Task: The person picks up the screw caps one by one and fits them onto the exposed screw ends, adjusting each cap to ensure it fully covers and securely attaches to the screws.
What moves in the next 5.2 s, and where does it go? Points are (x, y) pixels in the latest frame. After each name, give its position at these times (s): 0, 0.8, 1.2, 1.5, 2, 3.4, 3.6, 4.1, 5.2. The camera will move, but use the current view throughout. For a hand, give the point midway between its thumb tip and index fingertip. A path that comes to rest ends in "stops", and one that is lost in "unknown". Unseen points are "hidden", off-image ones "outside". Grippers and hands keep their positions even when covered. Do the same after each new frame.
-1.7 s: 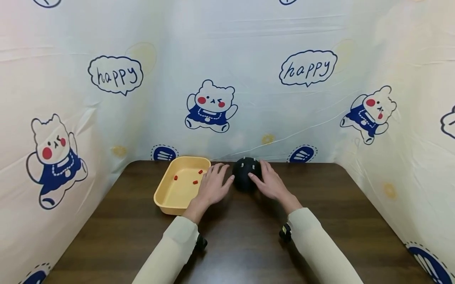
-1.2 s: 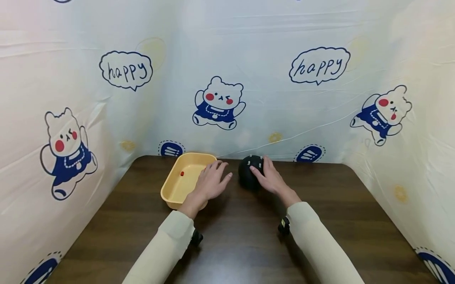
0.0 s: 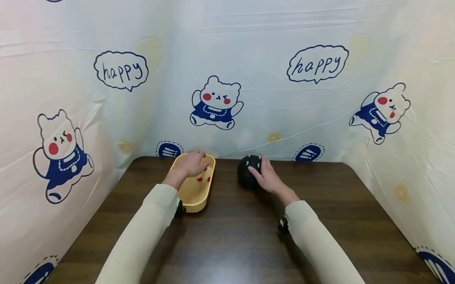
small red screw cap: (205, 169) (205, 169) (205, 169) (205, 169) hidden (209, 164) (210, 165) (211, 164) (213, 161)

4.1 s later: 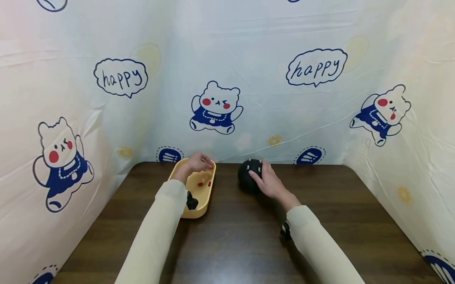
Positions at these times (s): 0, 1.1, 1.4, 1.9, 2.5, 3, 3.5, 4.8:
small red screw cap: (211, 168) (213, 165) (214, 165) (219, 163) (224, 163) (227, 162) (231, 162) (238, 162)
left hand: (204, 167) (206, 165) (207, 165) (212, 164) (217, 163) (221, 161) (224, 161) (233, 160)

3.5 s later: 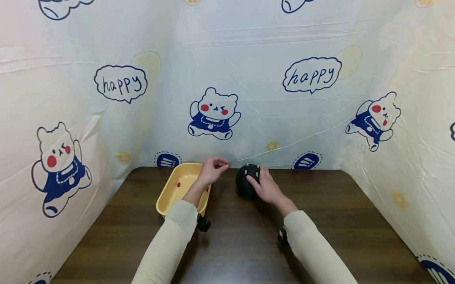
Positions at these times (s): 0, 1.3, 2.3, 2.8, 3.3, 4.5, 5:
small red screw cap: (229, 166) (237, 167) (245, 165) (250, 163) (255, 163) stops
left hand: (222, 165) (231, 165) (239, 164) (244, 162) (250, 162) stops

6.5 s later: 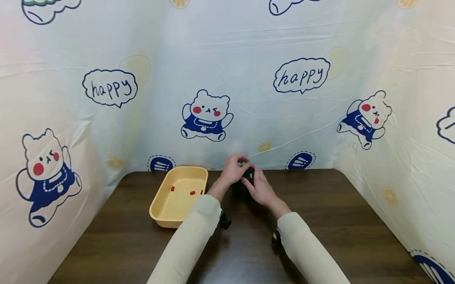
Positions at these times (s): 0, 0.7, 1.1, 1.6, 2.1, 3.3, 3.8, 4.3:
left hand: (243, 163) (236, 163) (229, 163) (222, 164) (215, 165) (197, 174) (195, 181) (197, 187)

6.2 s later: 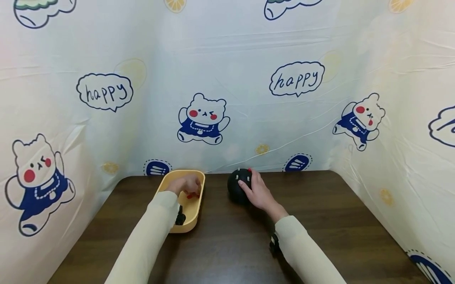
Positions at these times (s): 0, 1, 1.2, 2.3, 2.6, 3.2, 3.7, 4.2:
small red screw cap: (198, 195) (197, 190) (199, 187) (211, 178) (218, 174) (232, 174) (238, 173) (244, 174)
left hand: (192, 194) (190, 189) (191, 187) (205, 177) (212, 173) (227, 173) (233, 172) (238, 172)

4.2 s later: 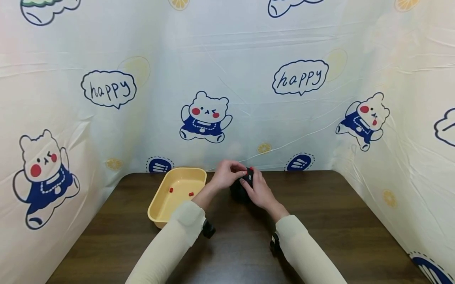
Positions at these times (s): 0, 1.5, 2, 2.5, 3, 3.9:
left hand: (240, 171) (243, 175) (243, 175) (244, 176) (244, 175) (227, 171)

